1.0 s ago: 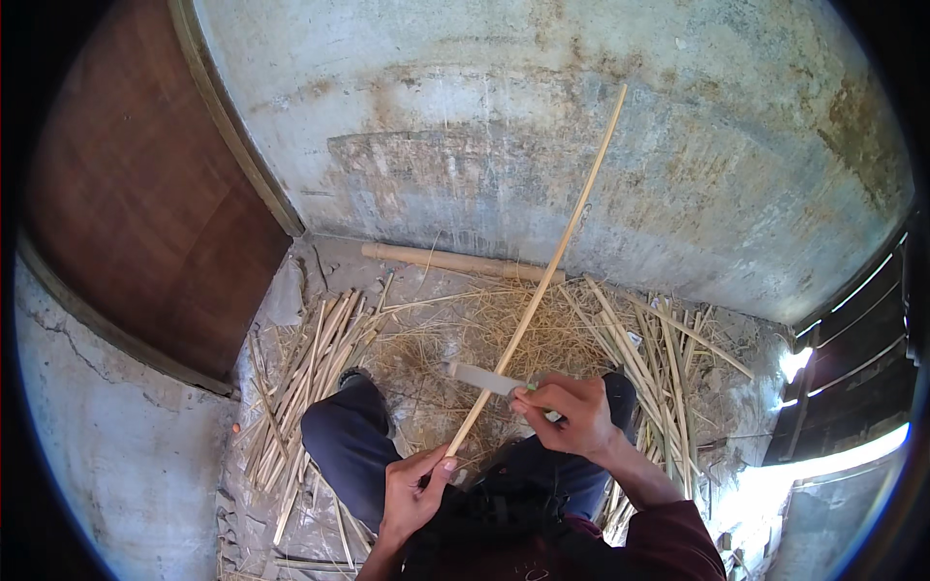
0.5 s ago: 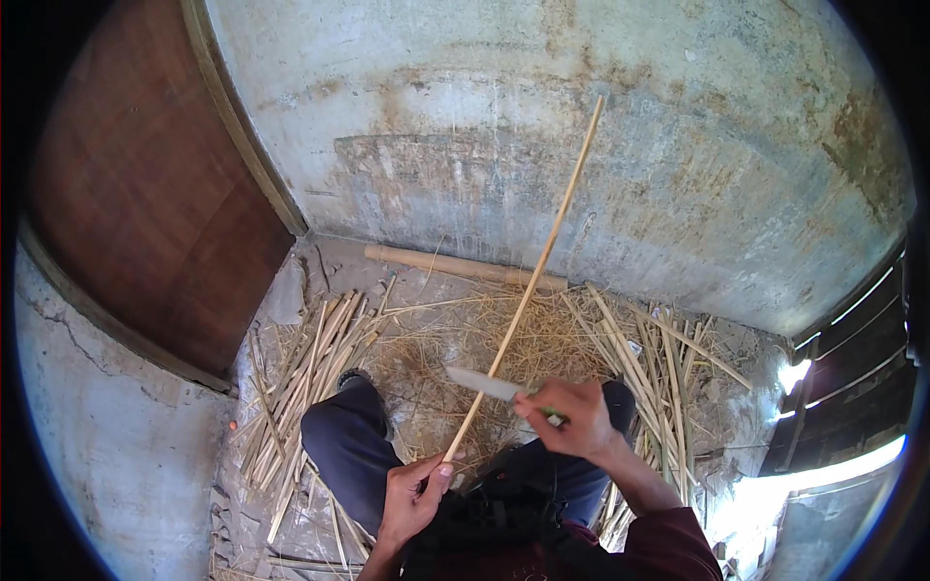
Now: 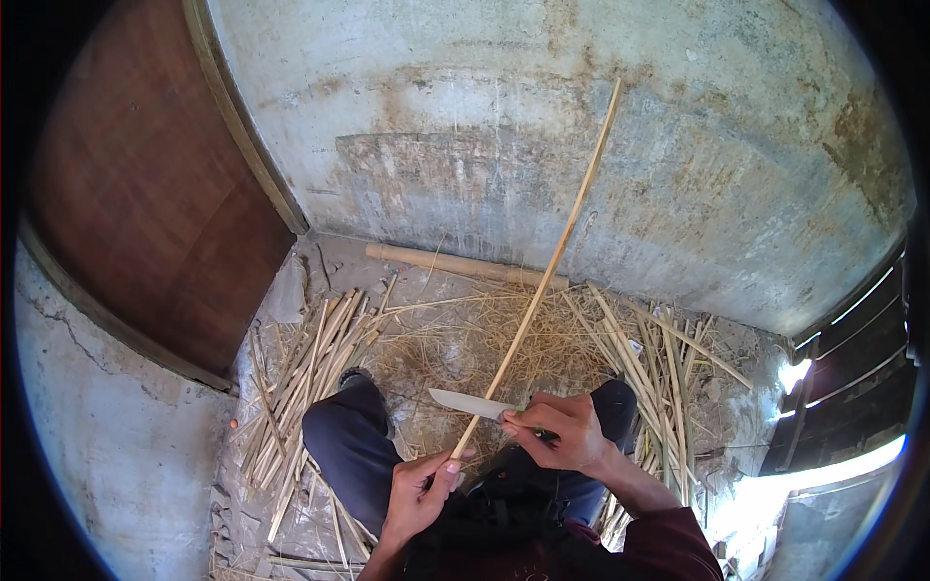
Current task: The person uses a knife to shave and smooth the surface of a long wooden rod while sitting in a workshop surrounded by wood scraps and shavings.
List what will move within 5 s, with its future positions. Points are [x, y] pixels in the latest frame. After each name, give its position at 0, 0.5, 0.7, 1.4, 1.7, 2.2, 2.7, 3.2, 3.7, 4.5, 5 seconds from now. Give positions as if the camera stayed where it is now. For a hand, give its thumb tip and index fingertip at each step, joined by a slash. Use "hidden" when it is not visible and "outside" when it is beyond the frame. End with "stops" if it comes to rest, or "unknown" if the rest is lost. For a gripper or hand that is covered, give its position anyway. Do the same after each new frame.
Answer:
long thin bamboo strip: [543, 285] [544, 282] [544, 279] [561, 286] [553, 293] [540, 297] [531, 315] [525, 318] [529, 327] [434, 368] [389, 388]
green-handled knife: [498, 411] [498, 411] [515, 387] [536, 363] [584, 302] [564, 321] [575, 281] [590, 248] [619, 231] [642, 308] [610, 434]
left hand: [455, 462]/[467, 450] [456, 463]/[471, 453] [454, 463]/[470, 453] [451, 466]/[458, 452] [445, 476]/[451, 462] [439, 471]/[441, 456] [427, 477]/[426, 462] [424, 479]/[423, 466] [425, 482]/[424, 470] [404, 459]/[415, 461] [377, 466]/[390, 464]
right hand: [507, 428]/[511, 421] [507, 428]/[513, 420] [520, 406]/[528, 400] [541, 378]/[551, 376] [590, 320]/[599, 321] [568, 335]/[576, 331] [583, 291]/[587, 289] [596, 261]/[598, 264] [613, 247]/[614, 246] [639, 312]/[641, 305] [609, 428]/[604, 424]

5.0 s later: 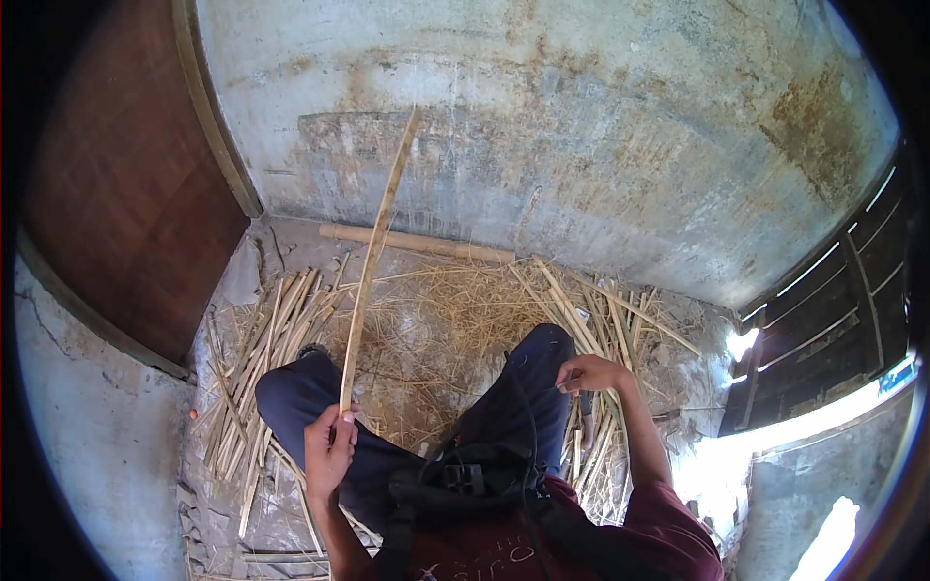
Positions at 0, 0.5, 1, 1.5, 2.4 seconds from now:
long thin bamboo strip: [356, 334] [356, 351] [380, 339] [393, 251] [365, 215]
green-handled knife: [567, 382] [566, 356] [587, 326] [568, 255] [381, 250]
left hand: [348, 414]/[360, 413] [346, 429]/[362, 431] [371, 402]/[376, 402] [383, 333]/[379, 330] [364, 275]/[362, 279]
right hand: [565, 376]/[560, 373] [578, 344]/[570, 339] [598, 339]/[596, 335] [566, 274]/[577, 259] [390, 240]/[391, 238]

